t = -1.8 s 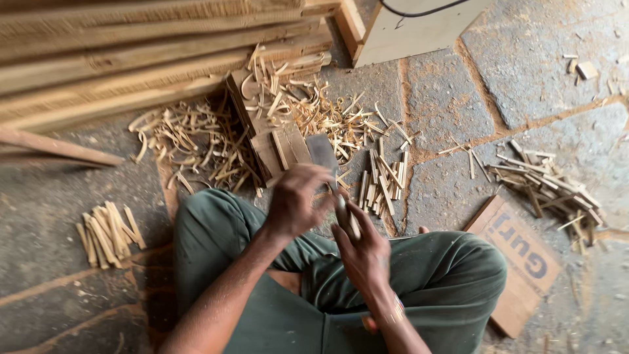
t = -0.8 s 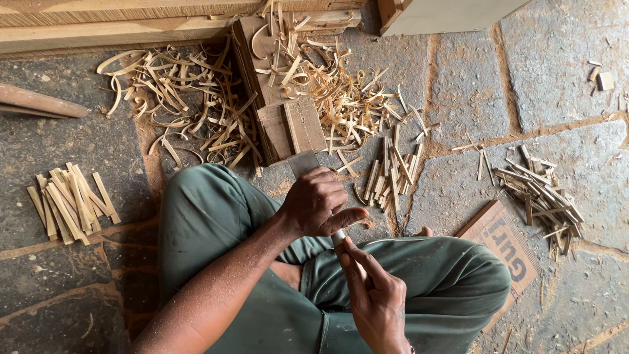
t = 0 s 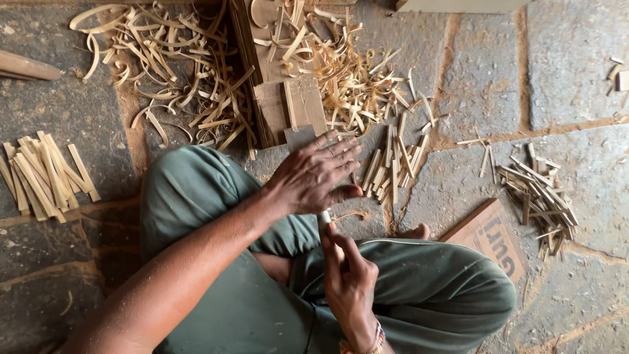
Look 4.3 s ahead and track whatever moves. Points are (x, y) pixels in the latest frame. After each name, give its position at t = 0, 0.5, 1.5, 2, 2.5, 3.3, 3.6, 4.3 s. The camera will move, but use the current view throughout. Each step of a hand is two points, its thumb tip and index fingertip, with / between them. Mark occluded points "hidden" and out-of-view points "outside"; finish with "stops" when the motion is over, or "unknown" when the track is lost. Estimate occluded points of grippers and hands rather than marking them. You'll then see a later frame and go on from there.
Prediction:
wide chisel with wooden handle: (319, 200) (315, 150) (314, 148) (332, 152) (335, 215) (327, 206) (316, 154) (335, 152)
left hand: (352, 200)/(355, 163) (353, 128)/(359, 99) (364, 75)/(361, 46) (248, 59)/(250, 39) (366, 223)/(338, 205) (356, 209)/(356, 177) (357, 150)/(365, 112) (288, 96)/(282, 104)
right hand: (330, 244)/(328, 236) (322, 180)/(320, 179) (323, 181)/(322, 171) (341, 192)/(339, 177) (346, 254)/(348, 236) (336, 241)/(332, 240) (325, 187)/(325, 186) (340, 190)/(342, 177)

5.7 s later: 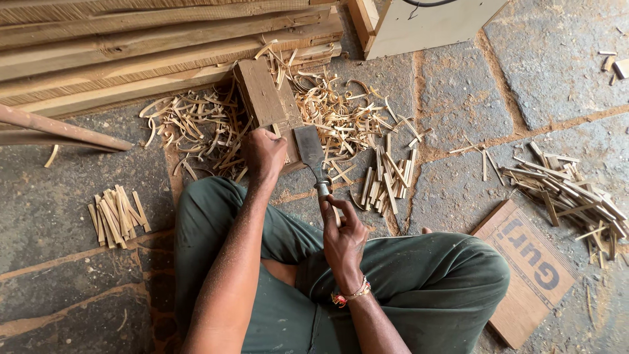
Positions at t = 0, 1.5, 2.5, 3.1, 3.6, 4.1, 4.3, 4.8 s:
wide chisel with wooden handle: (320, 179) (324, 221) (334, 196) (321, 212) (309, 180) (331, 170) (327, 175) (323, 175)
left hand: (282, 140)/(278, 143) (350, 210)/(327, 211) (342, 196)/(346, 178) (344, 201)/(351, 188) (337, 160)/(344, 140) (283, 147)/(280, 149) (290, 144)/(283, 147) (280, 145)/(279, 158)
right hand: (326, 205)/(329, 199) (337, 252)/(338, 244) (349, 228)/(348, 218) (332, 245)/(331, 243) (319, 210)/(319, 209) (340, 199)/(342, 193) (337, 201)/(337, 195) (332, 204)/(334, 197)

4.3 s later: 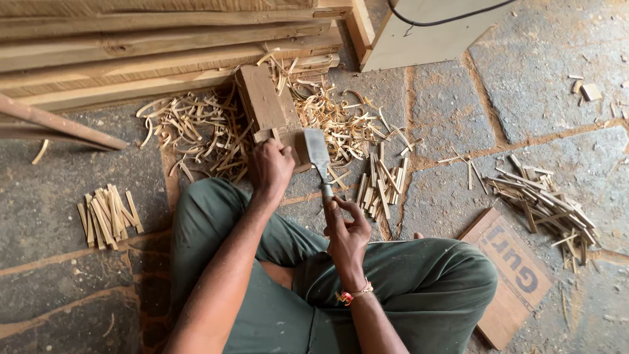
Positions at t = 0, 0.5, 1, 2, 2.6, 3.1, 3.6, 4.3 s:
wide chisel with wooden handle: (324, 180) (321, 179) (328, 185) (324, 228) (322, 231) (304, 191) (330, 203) (324, 223)
left hand: (287, 148)/(280, 152) (278, 150)/(277, 162) (285, 149)/(282, 154) (351, 222)/(322, 222) (348, 235)/(339, 216) (326, 186)/(336, 161) (349, 222)/(332, 212) (344, 220)/(345, 205)
right hand: (334, 205)/(333, 199) (329, 208)/(330, 201) (338, 213)/(339, 205) (339, 256)/(340, 244) (335, 256)/(336, 258) (314, 217)/(315, 222) (345, 241)/(343, 230) (331, 247)/(332, 250)

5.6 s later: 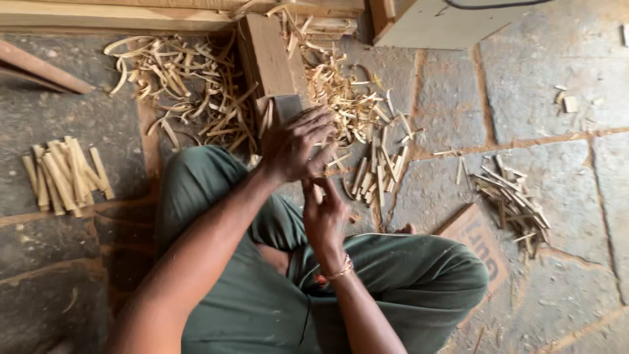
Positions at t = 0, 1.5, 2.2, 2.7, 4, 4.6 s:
wide chisel with wooden handle: (305, 165) (306, 176) (319, 198) (305, 168) (317, 163) (337, 180)
thin wooden strip: (267, 118) (267, 118) (267, 118) (267, 118) (283, 116) (284, 116)
left hand: (337, 142)/(334, 124) (333, 169)/(336, 148) (348, 193)/(338, 174) (340, 159)/(333, 136) (281, 119)/(274, 122) (286, 121)/(284, 130)
right hand: (308, 182)/(308, 180) (317, 197)/(316, 202) (330, 224)/(329, 214) (314, 192)/(311, 193) (322, 190)/(323, 187) (346, 215)/(346, 207)

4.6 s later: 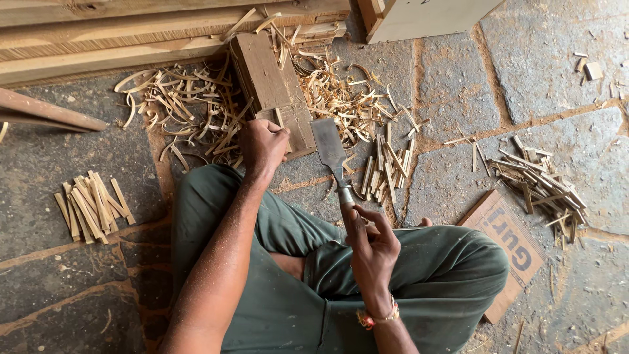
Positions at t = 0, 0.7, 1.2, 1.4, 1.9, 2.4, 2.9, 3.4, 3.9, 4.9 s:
wide chisel with wooden handle: (341, 183) (337, 192) (333, 205) (335, 209) (327, 203) (311, 164) (337, 163) (340, 157) (308, 162) (308, 163)
thin wooden strip: (281, 126) (281, 127) (280, 123) (280, 123) (280, 123) (280, 123) (301, 130) (304, 119) (312, 164) (409, 241)
left hand: (286, 130)/(286, 139) (286, 129)/(284, 137) (357, 192)/(339, 186) (363, 200)/(336, 199) (349, 203)/(349, 178) (345, 149)/(341, 128) (286, 129)/(277, 128) (289, 130)/(284, 130) (292, 169)/(296, 150) (361, 242)/(355, 179)
right hand: (354, 216)/(353, 208) (352, 227)/(351, 219) (350, 235)/(351, 223) (352, 235)/(351, 228) (343, 230)/(343, 235) (322, 188)/(322, 193) (348, 193)/(346, 187) (345, 185)/(343, 182) (306, 193)/(319, 183) (299, 202)/(317, 181)

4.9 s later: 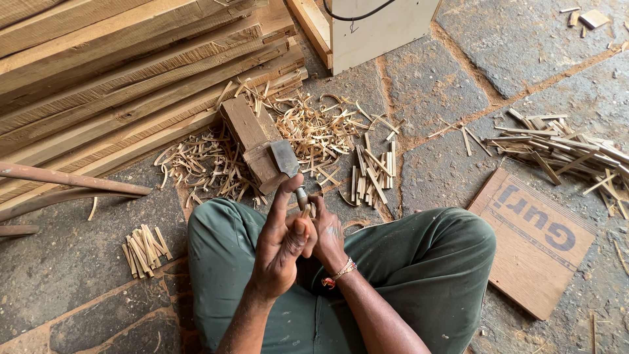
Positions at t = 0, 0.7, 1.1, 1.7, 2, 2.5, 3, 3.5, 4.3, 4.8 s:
wide chisel with wooden handle: (297, 184) (298, 186) (299, 185) (304, 186) (306, 188) (312, 186) (308, 228) stops
thin wooden strip: (305, 210) (300, 224) (270, 185) (262, 169) (268, 169) (256, 163) stops
left hand: (298, 228)/(295, 180) (303, 224)/(304, 210) (269, 179)/(266, 176) (265, 157)/(262, 161) (266, 156)/(265, 160) (261, 143)/(259, 155) (326, 215)/(310, 224) (328, 213)/(309, 223) (329, 212)/(310, 221) (331, 216)/(320, 219)
right hand: (294, 219)/(310, 199) (292, 217)/(312, 198) (301, 213)/(315, 198) (308, 217)/(320, 203) (311, 219)/(322, 203) (319, 214)/(325, 196) (318, 257)/(323, 240) (318, 255)/(323, 240) (321, 256)/(325, 240) (318, 257)/(320, 250)

